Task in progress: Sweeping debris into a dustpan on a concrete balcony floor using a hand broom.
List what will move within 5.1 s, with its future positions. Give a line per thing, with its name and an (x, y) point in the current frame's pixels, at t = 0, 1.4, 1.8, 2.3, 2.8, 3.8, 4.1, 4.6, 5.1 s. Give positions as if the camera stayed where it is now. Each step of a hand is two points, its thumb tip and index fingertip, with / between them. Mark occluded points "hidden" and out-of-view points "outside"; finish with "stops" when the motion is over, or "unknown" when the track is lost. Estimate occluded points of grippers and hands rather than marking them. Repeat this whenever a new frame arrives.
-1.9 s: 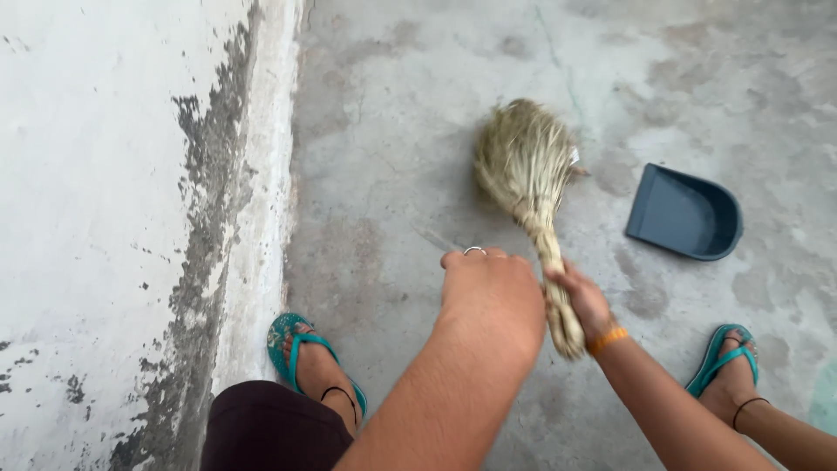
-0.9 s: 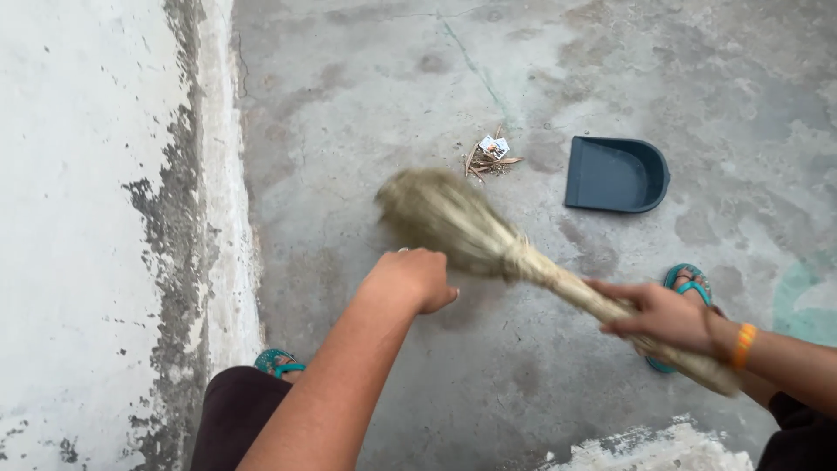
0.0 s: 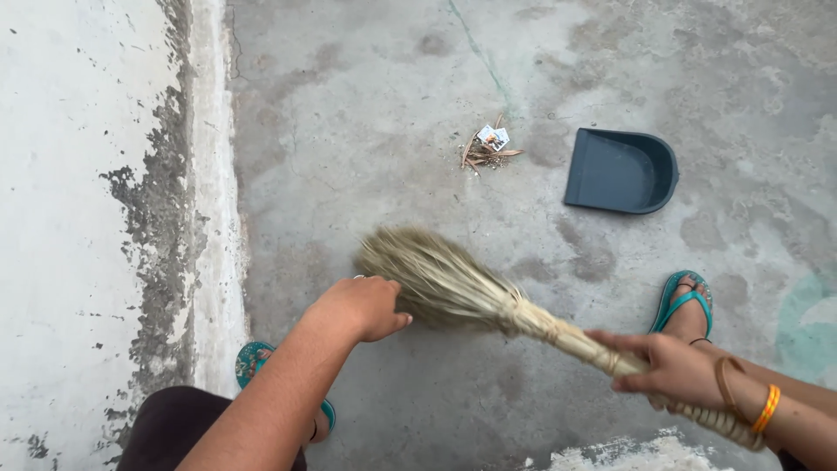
straw hand broom: (517, 314) (493, 251) (469, 285) (467, 290) (465, 317) (473, 253) (470, 277) (517, 262) (557, 347)
left hand: (408, 319)/(386, 303) (418, 310)/(402, 291) (432, 309)/(415, 291) (441, 363)/(426, 337) (426, 359)/(408, 339) (434, 336)/(417, 313) (433, 279)/(420, 261) (449, 300)/(435, 280) (414, 322)/(404, 303)
right hand: (615, 380)/(589, 328) (569, 331)/(552, 277) (534, 349)/(520, 300) (492, 344)/(496, 329) (522, 363)/(502, 330) (508, 296)/(500, 268) (515, 337)/(501, 286) (560, 317)/(549, 278) (635, 417)/(604, 362)

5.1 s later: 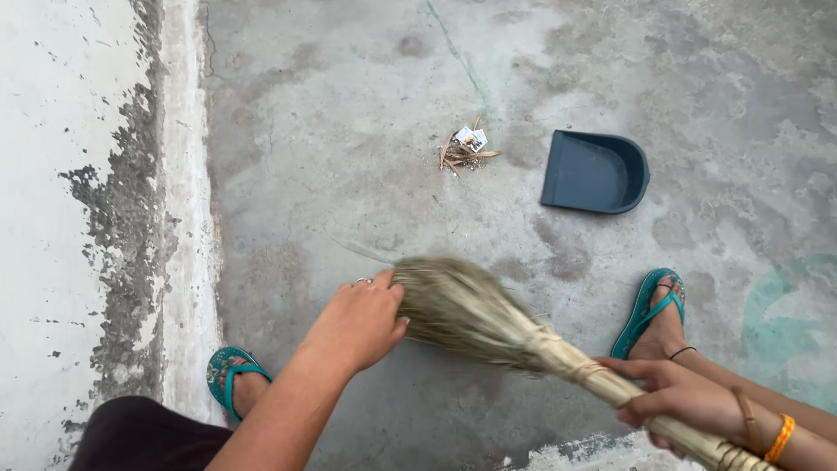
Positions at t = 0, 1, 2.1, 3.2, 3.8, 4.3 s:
straw hand broom: (543, 347) (481, 274) (484, 193) (544, 224) (811, 205) (722, 206)
pile of twigs and paper scraps: (467, 148) (467, 148) (516, 170) (512, 191) stops
left hand: (403, 324)/(392, 304) (434, 311)/(418, 289) (408, 315)/(394, 296) (444, 289)/(439, 266) (580, 269)/(574, 244) (641, 230)/(629, 209)
right hand: (618, 414)/(588, 360) (527, 338)/(513, 295) (486, 239)/(485, 239) (587, 285)/(578, 234) outside/(824, 235) (721, 246)/(724, 226)

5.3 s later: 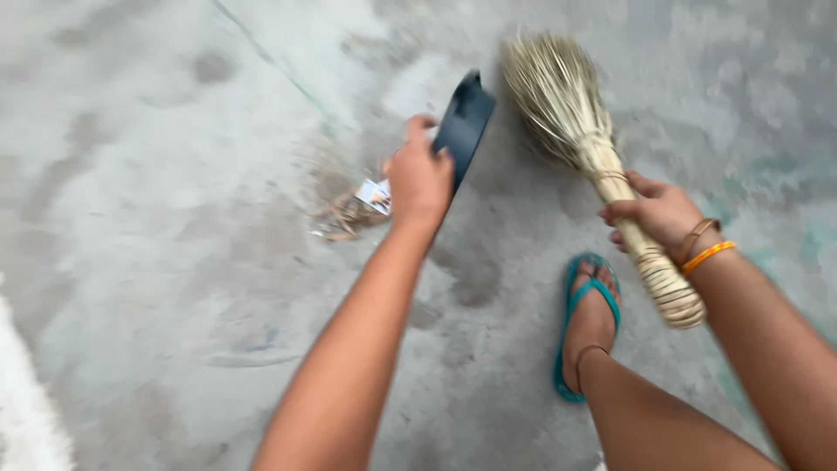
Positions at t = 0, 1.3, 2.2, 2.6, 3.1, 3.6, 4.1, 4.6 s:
straw hand broom: (599, 160) (345, 426) (376, 409) (384, 414) (381, 410) (377, 412) (377, 414) (376, 403)
dark blue plastic dustpan: (460, 137) (214, 394) (289, 346) (298, 349) (301, 352) (301, 357) (299, 357) (287, 366)
left hand: (444, 152)/(432, 125) (149, 462)/(178, 425) (259, 432)/(278, 403) (260, 433)/(281, 400) (267, 429)/(288, 402) (271, 434)/(287, 412) (251, 435)/(268, 416) (230, 431)/(248, 414)
right hand: (608, 217)/(615, 175) outside/(362, 429) (362, 394)/(337, 371) (365, 404)/(341, 397) (364, 396)/(340, 391) (358, 397)/(335, 393) (356, 396)/(336, 396) (364, 393)/(339, 387)

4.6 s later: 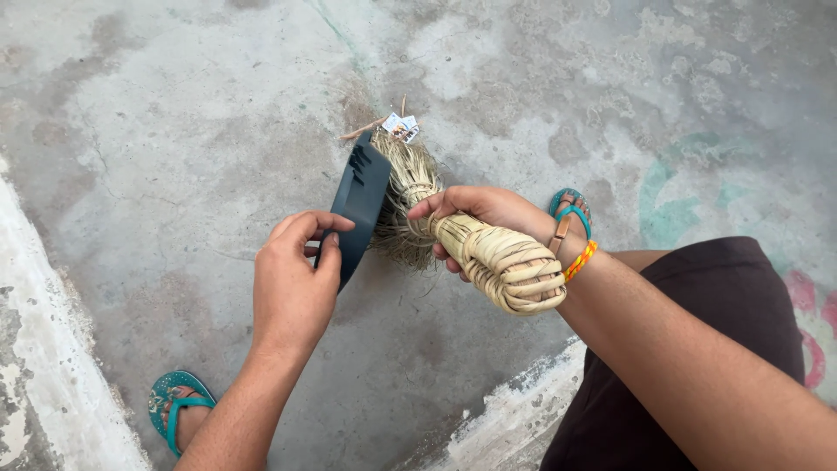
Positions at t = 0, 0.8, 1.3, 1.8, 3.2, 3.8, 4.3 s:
straw hand broom: (447, 222) (457, 253) (410, 231) (273, 301) (263, 175) (319, 242) (408, 353)
dark blue plastic dustpan: (357, 207) (276, 268) outside outside outside (26, 234) (139, 304)
pile of twigs and paper scraps: (391, 130) (391, 130) (398, 134) (365, 138) stops
left hand: (330, 236)/(344, 224) (235, 281)/(269, 253) outside outside outside (48, 281)/(24, 216) (178, 334)/(188, 291)
right hand: (441, 211)/(412, 216) (453, 261)/(454, 269) (432, 262)/(415, 234) (303, 322)/(283, 287) (275, 200)/(276, 205) (329, 268)/(332, 263) (462, 380)/(424, 340)

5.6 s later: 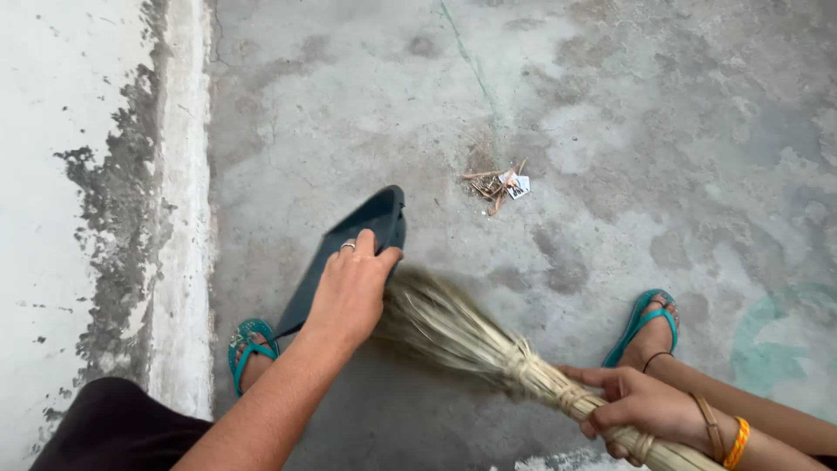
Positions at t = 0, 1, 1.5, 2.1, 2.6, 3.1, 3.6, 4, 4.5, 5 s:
straw hand broom: (523, 369) (567, 330) (542, 342) (446, 299) (408, 276) (374, 251) (364, 263) (418, 216) (387, 238) (447, 194)
dark blue plastic dustpan: (347, 249) (404, 254) (386, 230) (338, 212) (302, 209) (308, 214) (293, 218) (322, 217) (335, 207) (347, 201)
left hand: (367, 275)/(393, 253) (402, 300)/(436, 279) (394, 282)/(425, 259) (352, 257)/(381, 225) (325, 253)/(346, 221) (328, 260)/(345, 232) (337, 254)/(348, 228) (338, 259)/(358, 224) (334, 261)/(352, 230) (332, 255)/(351, 225)
right hand: (590, 425)/(551, 371) (595, 369)/(581, 333) (575, 380)/(551, 346) (453, 322)/(442, 296) (433, 326)/(428, 314) (398, 300)/(394, 270) (393, 296)/(380, 262) (431, 268)/(428, 253) (424, 279)/(406, 251) (463, 251)/(458, 221)

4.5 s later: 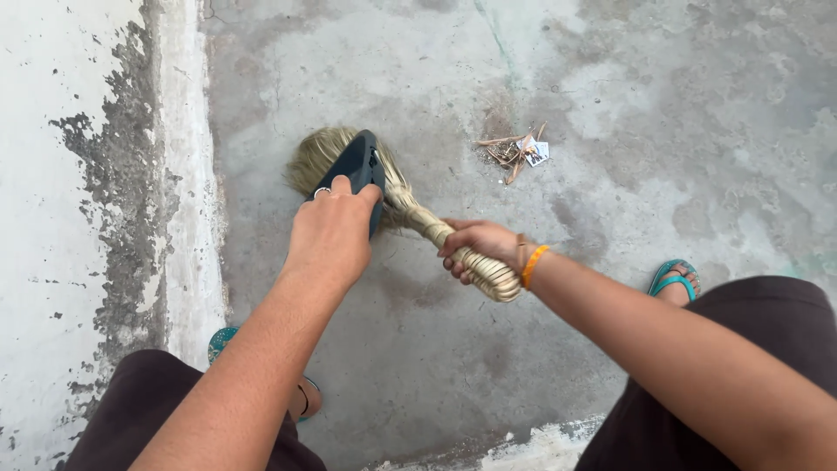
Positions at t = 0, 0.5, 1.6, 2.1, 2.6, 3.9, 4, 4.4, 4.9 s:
straw hand broom: (405, 209) (466, 161) (482, 269) (525, 222) (701, 214) (586, 199) (599, 194) (612, 179) (577, 214)
dark blue plastic dustpan: (352, 177) (364, 171) (361, 185) (407, 198) (376, 205) (383, 217) (384, 213) (417, 226) (385, 246)
pile of twigs and paper scraps: (517, 153) (517, 153) (517, 153) (517, 153) (517, 153) (522, 205) (523, 209) (511, 196) (507, 221)
left hand: (354, 233)/(371, 201) (351, 227)/(369, 196) (350, 242)/(366, 210) (384, 249)/(406, 215) (399, 234)/(415, 212) (399, 260)/(422, 234) (404, 255)/(424, 232) (408, 273)/(442, 246) (388, 286)/(432, 247)
right hand: (445, 250)/(425, 222) (484, 220)/(478, 191) (557, 345)/(528, 285) (573, 306)/(556, 248) (703, 278)/(709, 248) (675, 263)/(639, 210) (687, 280)/(655, 223) (624, 239)/(629, 201) (652, 283)/(623, 232)

